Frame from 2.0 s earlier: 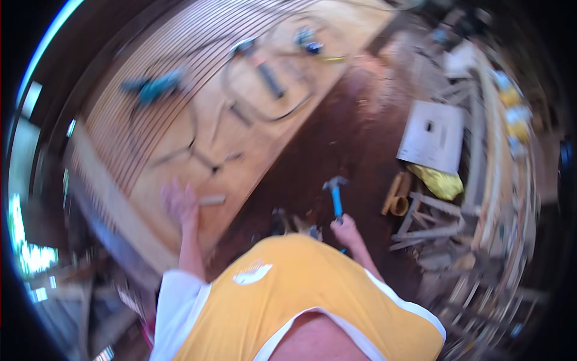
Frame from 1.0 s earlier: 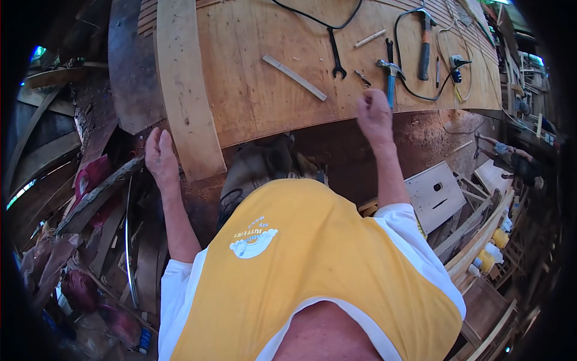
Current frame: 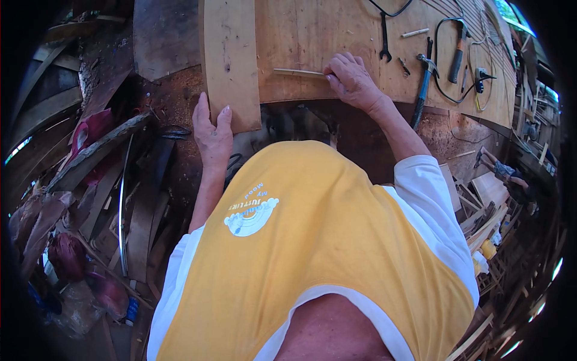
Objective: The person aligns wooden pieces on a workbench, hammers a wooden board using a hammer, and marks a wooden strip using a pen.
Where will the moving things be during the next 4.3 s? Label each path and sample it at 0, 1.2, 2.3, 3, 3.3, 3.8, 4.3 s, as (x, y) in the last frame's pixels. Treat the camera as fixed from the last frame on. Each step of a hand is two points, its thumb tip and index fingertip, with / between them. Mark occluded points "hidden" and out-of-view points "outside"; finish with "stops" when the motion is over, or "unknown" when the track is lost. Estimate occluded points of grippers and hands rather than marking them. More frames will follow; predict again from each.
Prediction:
thin wooden strip: (308, 73) (311, 86) (310, 81) (311, 80) (311, 82) (322, 50) outside
long pale wooden board: (231, 50) (274, 64) (271, 65) (272, 66) (271, 68) (272, 15) outside
left hand: (228, 107)/(204, 94) (253, 106)/(224, 91) (254, 99)/(224, 84) (254, 99)/(225, 85) (253, 100)/(225, 86) (253, 99)/(227, 87) (251, 105)/(226, 91)
right hand: (331, 78)/(329, 73) (324, 86)/(327, 83) (324, 81)/(327, 77) (324, 80)/(327, 77) (324, 81)/(327, 78) (337, 56)/(340, 51) outside

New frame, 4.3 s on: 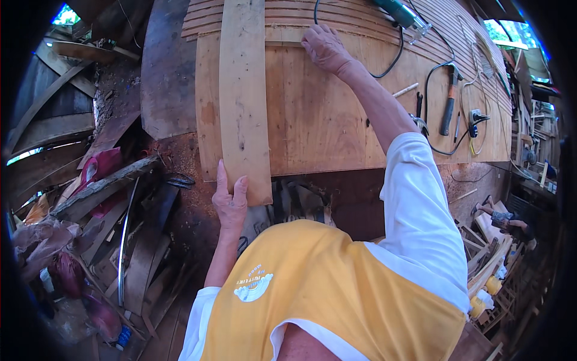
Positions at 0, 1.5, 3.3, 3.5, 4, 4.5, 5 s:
blue-handled claw hammer: (421, 128) (421, 128) (300, 56) (298, 57) (322, 64) (370, 66) (368, 66)
thin wooden strip: (293, 43) (287, 30) (302, 38) (302, 38) (302, 38) (305, 36) (308, 32)
right hand: (304, 45)/(305, 41) (296, 37)/(299, 33) (292, 63)/(299, 68) (292, 63)/(300, 69) (316, 73)/(321, 74) (330, 50)/(340, 43) (319, 42)/(321, 36)

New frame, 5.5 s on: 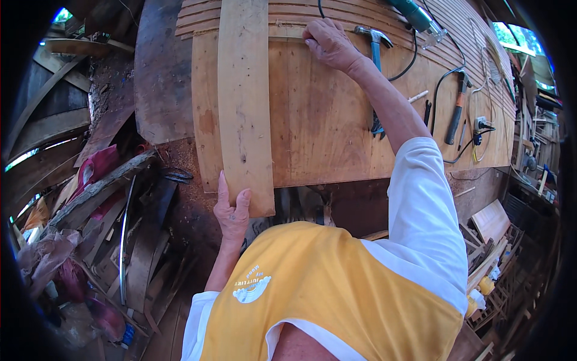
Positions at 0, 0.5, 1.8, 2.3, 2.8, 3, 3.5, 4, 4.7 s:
blue-handled claw hammer: (377, 70) (377, 70) (377, 70) (377, 70) (380, 75) (384, 92) (367, 116) (368, 95) (372, 94)
thin wooden strip: (296, 32) (296, 33) (302, 35) (299, 33) (313, 40) stops
long pale wooden board: (243, 97) (242, 97) (250, 92) (248, 101) (247, 104) (246, 103) (249, 107) stops
left hand: (246, 191)/(223, 172) (245, 192)/(222, 172) (231, 130)/(229, 113) (275, 38)/(275, 34) (274, 38)/(274, 36) (272, 37)/(273, 35) (275, 37)/(273, 35) (273, 39)/(274, 37) (276, 36)/(273, 38)
right hand: (307, 42)/(307, 37) (306, 41)/(306, 37) (306, 41)/(307, 37) (312, 43)/(312, 34) (375, 80)/(384, 71) (376, 99)/(379, 93) (359, 122)/(357, 116) (363, 98)/(359, 92) (364, 100)/(361, 94)

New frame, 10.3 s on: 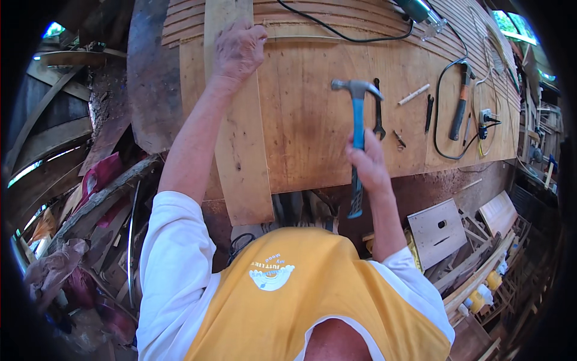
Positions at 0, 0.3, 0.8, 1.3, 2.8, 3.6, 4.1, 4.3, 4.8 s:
blue-handled claw hammer: (358, 138) (341, 166) (347, 175) (358, 188) (355, 194) (368, 152) (360, 136) stops
thin wooden strip: (303, 39) (303, 37) (307, 96) (310, 163) (310, 155) (305, 156) (302, 154) stops
long pale wooden board: (241, 110) (241, 110) (237, 134) (236, 132) (240, 152) stops
left hand: (261, 39)/(262, 38) (262, 37)/(264, 34) (272, 46)/(271, 46) (271, 162)/(274, 160) (266, 150)/(269, 147) (254, 159)/(249, 143) (243, 200)/(214, 180) (242, 199)/(217, 179) (244, 198)/(219, 181)
right hand: (349, 149)/(349, 140) (332, 178)/(331, 166) (340, 176)/(338, 172) (349, 187)/(349, 183) (348, 193)/(347, 188) (361, 155)/(368, 151) (329, 145)/(329, 131) (325, 146)/(324, 140) (312, 145)/(317, 143)

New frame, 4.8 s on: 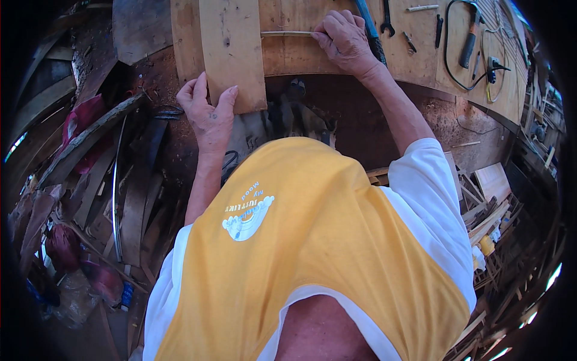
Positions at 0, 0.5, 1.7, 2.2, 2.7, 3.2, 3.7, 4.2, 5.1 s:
thin wooden strip: (300, 33) (300, 36) (301, 37) (299, 38) (301, 51) stops
right hand: (315, 34)/(319, 32) (317, 37)/(322, 35) (316, 37)/(322, 34) (315, 38)/(321, 35) (315, 50)/(319, 47) unknown

